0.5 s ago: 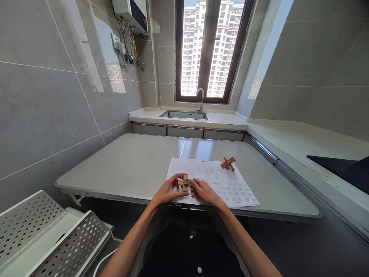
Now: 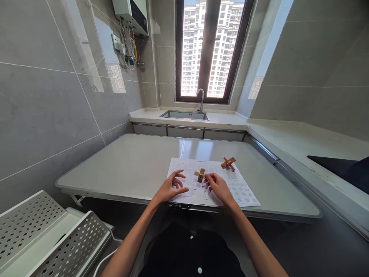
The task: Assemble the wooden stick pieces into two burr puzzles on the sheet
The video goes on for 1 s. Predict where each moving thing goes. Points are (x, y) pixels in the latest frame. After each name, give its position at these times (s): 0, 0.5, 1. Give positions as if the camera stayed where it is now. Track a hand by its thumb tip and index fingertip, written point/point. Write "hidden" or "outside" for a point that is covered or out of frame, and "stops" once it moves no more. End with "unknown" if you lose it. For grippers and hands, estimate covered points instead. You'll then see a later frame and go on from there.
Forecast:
small light-and-dark wooden burr puzzle: (201, 175) (235, 174) (234, 172)
right hand: (205, 174)/(204, 179) (237, 173)/(240, 176) (238, 175)/(242, 178)

